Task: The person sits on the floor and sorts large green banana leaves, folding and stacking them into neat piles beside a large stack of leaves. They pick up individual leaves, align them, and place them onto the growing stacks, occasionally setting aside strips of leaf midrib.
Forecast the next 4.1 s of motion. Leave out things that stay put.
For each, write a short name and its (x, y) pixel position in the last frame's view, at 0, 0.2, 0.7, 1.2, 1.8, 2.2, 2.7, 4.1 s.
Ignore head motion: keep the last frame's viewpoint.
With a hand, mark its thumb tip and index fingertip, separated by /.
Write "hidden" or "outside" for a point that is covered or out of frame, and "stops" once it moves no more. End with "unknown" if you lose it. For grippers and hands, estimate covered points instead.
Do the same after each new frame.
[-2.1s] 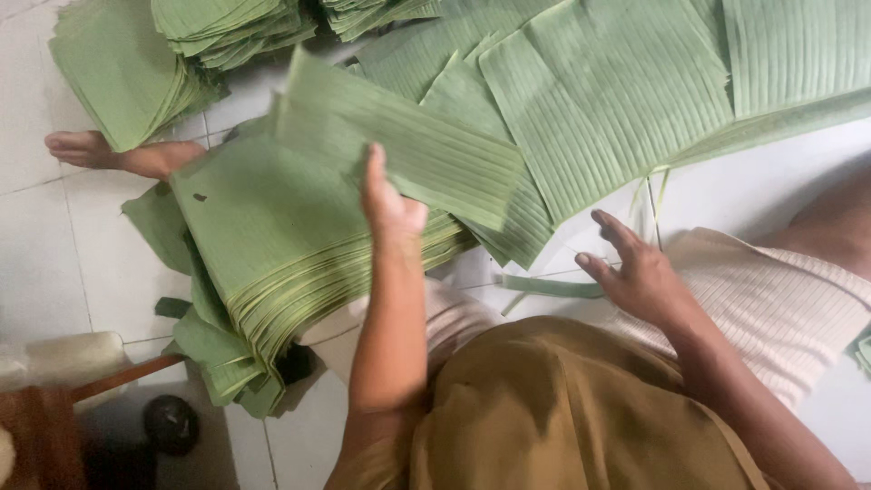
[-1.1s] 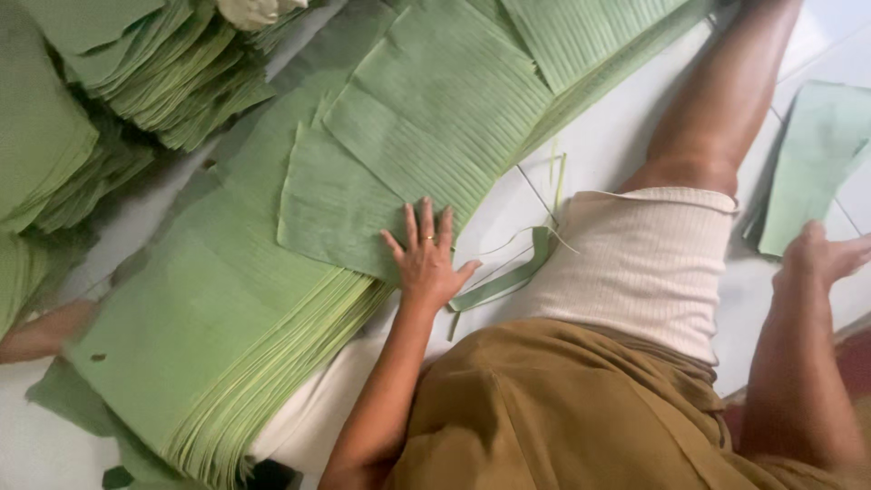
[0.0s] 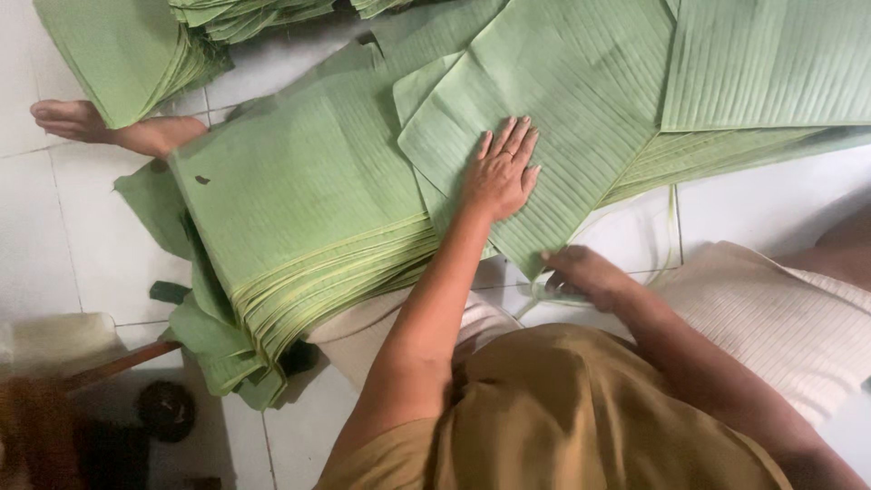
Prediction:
wide ribbed banana leaf section: (538, 122) (535, 127) (538, 128) (554, 123) (526, 155) stops
large pale banana leaf section: (769, 61) (769, 61) (769, 61) (769, 61) (769, 61) (769, 61) (769, 61) (775, 108)
thin dark green leaf strip: (603, 299) (603, 299) (651, 266) (640, 270) (575, 286) (625, 292) (761, 363) (761, 363)
left hand: (538, 167)/(533, 127) (536, 167)/(532, 128) (555, 178)/(574, 149) (570, 176)/(581, 147) (534, 136)/(515, 95) (537, 156)/(528, 120) (536, 153)/(527, 111) (468, 181)/(426, 149)
right hand: (547, 258)/(547, 271) (548, 295)/(547, 300) (701, 201)/(696, 185) (664, 169)/(658, 177) (590, 244)/(586, 255) (669, 261)/(660, 254) (600, 220)/(604, 218) (698, 205)/(715, 211)

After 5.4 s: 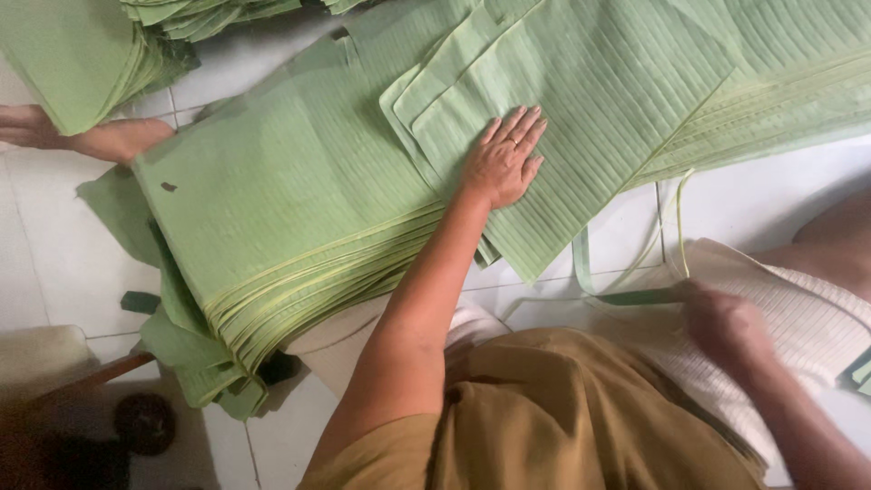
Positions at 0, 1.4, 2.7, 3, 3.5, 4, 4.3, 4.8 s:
small stack of square banana leaf pieces: (456, 150) (456, 150) (456, 150) (456, 150) (456, 150) (456, 150) (530, 166) (491, 202)
large pale banana leaf section: (572, 116) (592, 181) (521, 158) (518, 157) (514, 174) (514, 174) (509, 170) (474, 201)
thin dark green leaf strip: (629, 297) (629, 297) (629, 297) (531, 292) (668, 260) hidden hidden hidden
left hand: (539, 159)/(540, 118) (536, 101)/(526, 48) (555, 160)/(567, 138) (554, 161)/(568, 137) (548, 162)/(556, 128) (462, 200)/(444, 178) (429, 233)/(416, 220) (433, 231)/(434, 223)
right hand: (687, 299)/(688, 292) (647, 303)/(636, 317) (615, 159)/(627, 166) (601, 151)/(608, 149) (859, 190)/outside unknown

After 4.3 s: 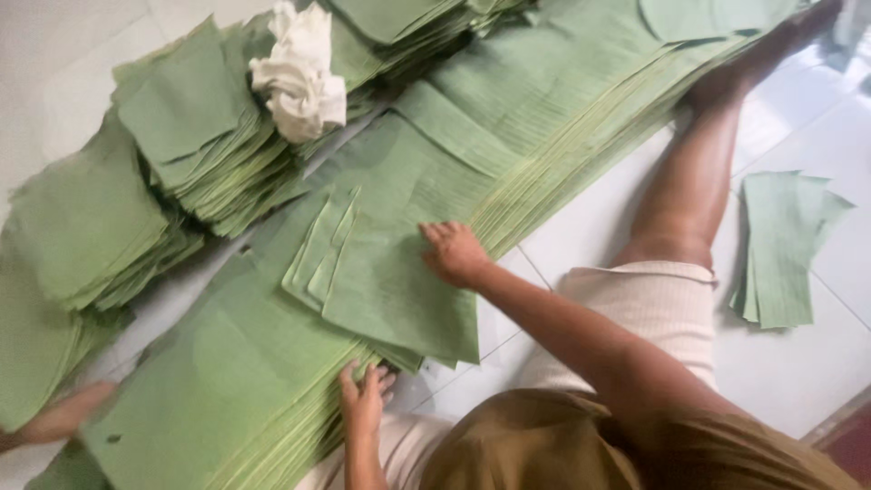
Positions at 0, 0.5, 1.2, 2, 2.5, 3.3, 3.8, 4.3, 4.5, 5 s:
small stack of square banana leaf pieces: (388, 279) (387, 314) (415, 232) (225, 302) outside outside stops
large pale banana leaf section: (404, 286) (393, 321) (416, 231) (232, 298) outside outside stops
long banana leaf with a dark spot: (218, 374) (218, 374) (218, 374) (218, 374) (218, 374) (218, 374) (327, 276) (375, 244) (424, 216) (420, 202)
left hand: (372, 365)/(360, 359) (374, 362)/(377, 355) (383, 311)/(375, 295) (266, 356)/(253, 346) (4, 389)/outside (233, 343)/(200, 317) (357, 361)/(331, 328) (405, 353)/(385, 308) (433, 327)/(427, 288) (456, 289)/(428, 261)
right hand: (428, 260)/(425, 224) (428, 304)/(436, 297) (455, 269)/(455, 265) (476, 296)/(475, 309) (493, 289)/(493, 303) (445, 313)/(440, 315) (440, 249)/(434, 250) (558, 166)/(561, 170) (575, 180)/(576, 180) (484, 249)/(483, 251)

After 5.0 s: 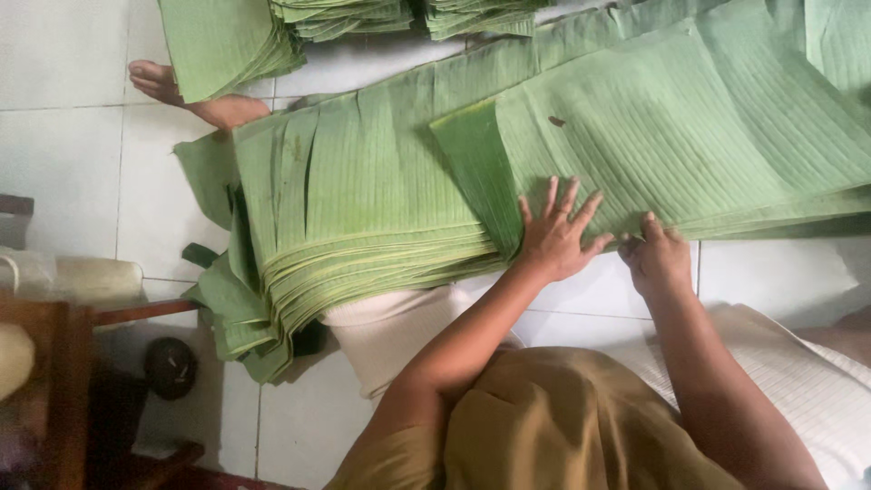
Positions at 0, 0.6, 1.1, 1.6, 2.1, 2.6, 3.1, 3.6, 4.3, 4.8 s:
long banana leaf with a dark spot: (653, 129) (650, 132) (690, 135) (704, 174) (607, 144) (610, 154) (612, 155) (614, 158) (611, 157) (606, 159)
left hand: (601, 239)/(593, 194) (560, 210)/(571, 181) (569, 200)/(565, 168) (549, 184)/(548, 147) (555, 215)/(546, 178) (487, 166)/(479, 140) (506, 187)/(498, 180) (506, 187)/(484, 161) (537, 226)/(537, 213) (579, 211)/(590, 191)
right hand: (649, 219)/(645, 219) (706, 216)/(695, 223) (676, 257)/(664, 253) (738, 296)/(716, 308) (564, 266)/(560, 277) (561, 268)/(556, 278) (558, 267)/(553, 277) (557, 266)/(552, 275) (557, 264)/(554, 269) (578, 266)/(570, 271)

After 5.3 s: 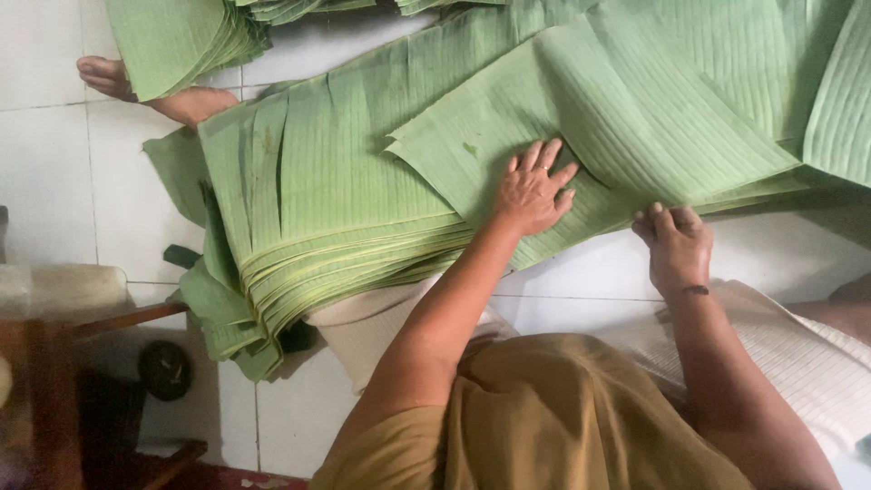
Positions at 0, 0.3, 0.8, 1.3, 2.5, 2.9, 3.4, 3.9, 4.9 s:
long banana leaf with a dark spot: (599, 129) (619, 162) (704, 229) (532, 170) (494, 166) hidden hidden hidden hidden
broad pale banana leaf section: (840, 102) (840, 102) (840, 102) (840, 102) (782, 142) (612, 141) (543, 136) (583, 141) (486, 162)
left hand: (570, 194)/(577, 159) (570, 196)/(554, 155) (568, 195)/(561, 145) (501, 140)/(482, 102) (550, 189)/(548, 148) (457, 140)/(439, 116) (550, 197)/(554, 166) (548, 197)/(538, 159) (529, 175)/(520, 134)
right hand: (661, 208)/(655, 206) (707, 260)/(697, 257) (828, 303)/(803, 315) (555, 274)/(548, 285) (810, 327)/(819, 335) (579, 266)/(573, 278) (627, 199)/(616, 208) (661, 222)/(655, 218) (543, 261)/(539, 266)

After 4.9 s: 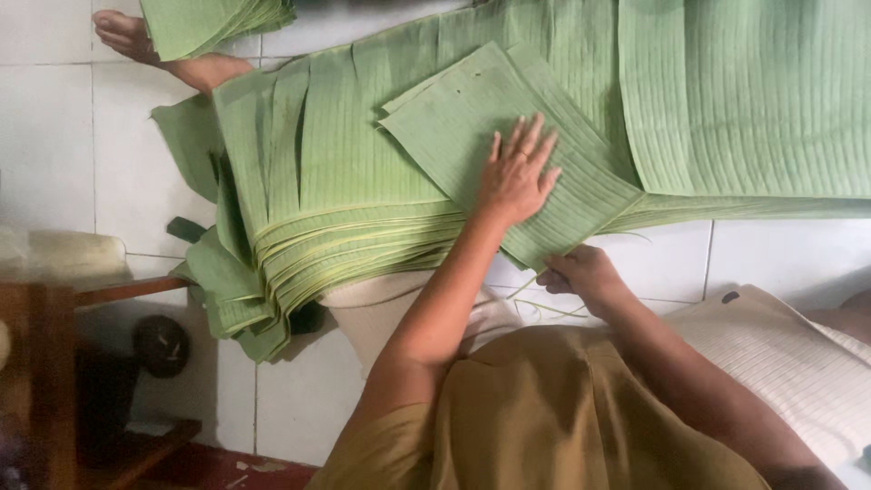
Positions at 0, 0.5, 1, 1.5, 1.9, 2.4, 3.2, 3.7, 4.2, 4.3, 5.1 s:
ribbed banana leaf end section: (749, 98) (759, 121) (762, 153) (617, 122) (608, 118) (640, 146) (562, 158) (523, 153) stops
left hand: (550, 167)/(544, 125) (554, 177)/(556, 138) (545, 163)/(544, 124) (554, 169)/(551, 134) (571, 191)/(582, 161) (574, 191)/(571, 148) (460, 129)/(439, 101) (570, 189)/(577, 158) (571, 192)/(579, 162) (571, 193)/(582, 167) (573, 191)/(575, 165)
right hand: (557, 254)/(552, 260) (694, 215)/(686, 221) (764, 286)/(739, 297) (555, 247)/(549, 250) (663, 183)/(651, 186) (701, 247)/(697, 251) (577, 254)/(571, 259) (651, 182)/(637, 186) (636, 184)/(635, 189) (630, 185)/(631, 190) (636, 196)/(630, 201)

